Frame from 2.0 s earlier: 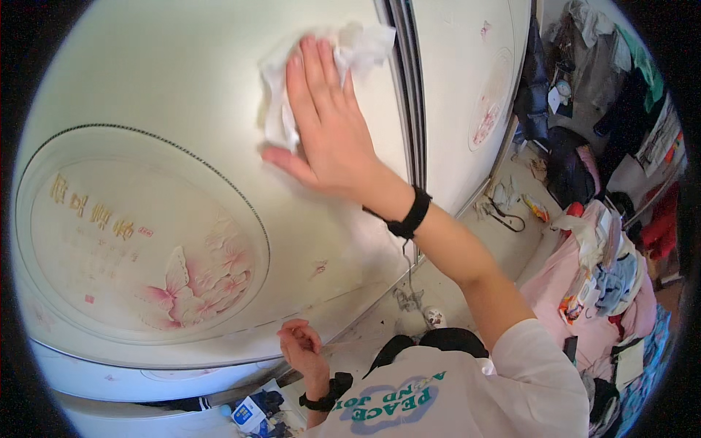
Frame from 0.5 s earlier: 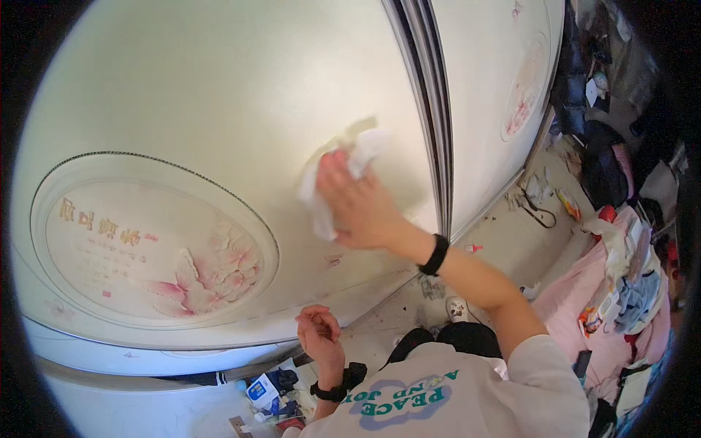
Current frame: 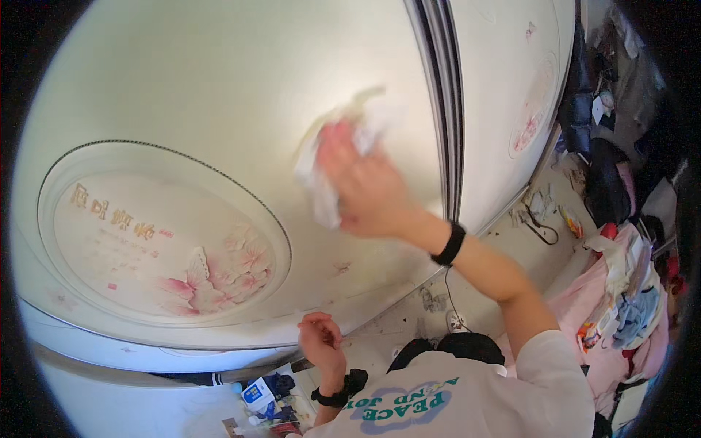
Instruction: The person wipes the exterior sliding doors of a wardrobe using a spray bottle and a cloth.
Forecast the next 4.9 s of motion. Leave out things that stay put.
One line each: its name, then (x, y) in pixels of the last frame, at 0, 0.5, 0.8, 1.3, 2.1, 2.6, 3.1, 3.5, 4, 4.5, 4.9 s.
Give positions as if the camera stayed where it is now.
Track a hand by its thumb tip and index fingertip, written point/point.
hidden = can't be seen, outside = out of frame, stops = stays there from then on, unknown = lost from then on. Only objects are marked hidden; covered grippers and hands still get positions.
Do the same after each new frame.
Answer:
white cleaning cloth: (337, 153) (347, 188) (331, 62) (309, 171) (235, 76) hidden (53, 271) (35, 192) (38, 209) (157, 330) (94, 285)
left hand: (299, 322)/(329, 318) (290, 328)/(319, 322) (285, 342)/(313, 336) (277, 343)/(305, 336) (277, 348)/(303, 342) (274, 353)/(297, 344) (266, 370)/(286, 361) (260, 369)/(280, 362) (252, 376)/(271, 368) (243, 397)/(259, 388) (242, 395)/(257, 388)
right hand: (334, 210)/(318, 143) (349, 237)/(329, 184) (293, 155)/(305, 54) (325, 226)/(291, 168) (270, 151)/(216, 72) unknown

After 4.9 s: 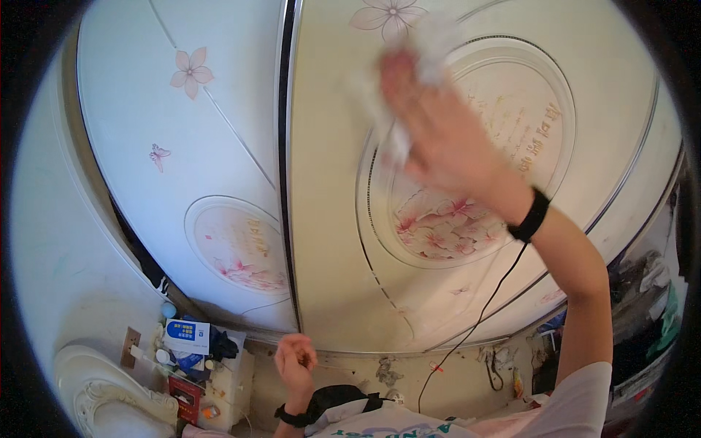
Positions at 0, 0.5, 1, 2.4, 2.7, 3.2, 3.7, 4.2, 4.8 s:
white cleaning cloth: (403, 79) outside (334, 232) (400, 314) (435, 322) (470, 312) (502, 313) (492, 309) (467, 324)
left hand: (279, 340)/(307, 342) (280, 340)/(308, 342) (269, 342)/(296, 344) (291, 334)/(315, 338) (334, 312)/(354, 324) (356, 298)/(360, 313) (248, 236)/(242, 262) (356, 297)/(351, 309) (388, 375)/(386, 378)
right hand: (405, 160)/(390, 90) (393, 16)/outside (365, 264)/(324, 228) (389, 346)/(399, 315) (433, 339)/(441, 323) (501, 318)/(480, 303) (517, 325)/(513, 314) (504, 310)/(497, 308) (485, 326)/(474, 324)

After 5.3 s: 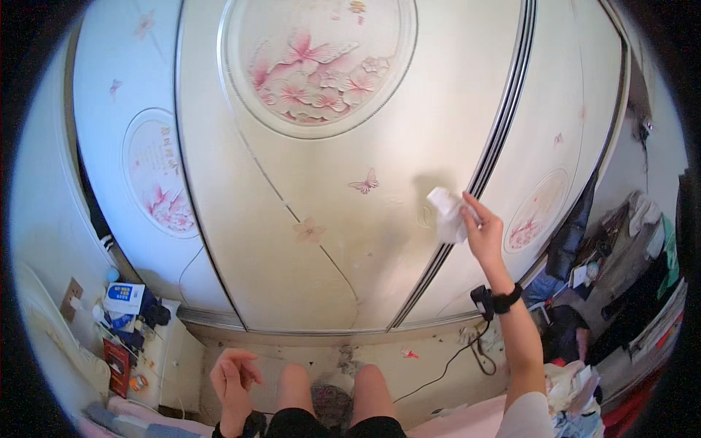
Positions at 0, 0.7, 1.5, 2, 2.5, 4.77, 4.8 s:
white cleaning cloth: (449, 215) (419, 96) (313, 177) (453, 141) (348, 150) (420, 157) (419, 160)
left hand: (224, 356)/(253, 359) (169, 393)/(191, 391) (174, 394)/(198, 387) (176, 392)/(197, 389) (176, 394)/(202, 390) (194, 386)/(215, 384) (196, 387)/(217, 385)
right hand: (465, 210)/(464, 195) (414, 104)/(414, 91) (300, 215)/(297, 175) (416, 142)/(453, 125) (315, 179)/(333, 140) (382, 172)/(407, 147) (382, 176)/(406, 150)

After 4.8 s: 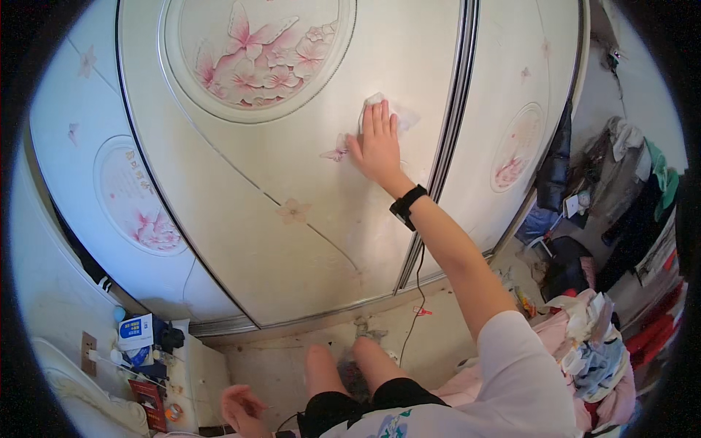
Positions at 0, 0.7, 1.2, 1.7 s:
white cleaning cloth: (387, 116) (382, 142) (381, 135) (436, 148)
right hand: (353, 140)/(371, 109) (354, 164)/(369, 134) (355, 169)/(367, 138) (408, 153)/(431, 137)

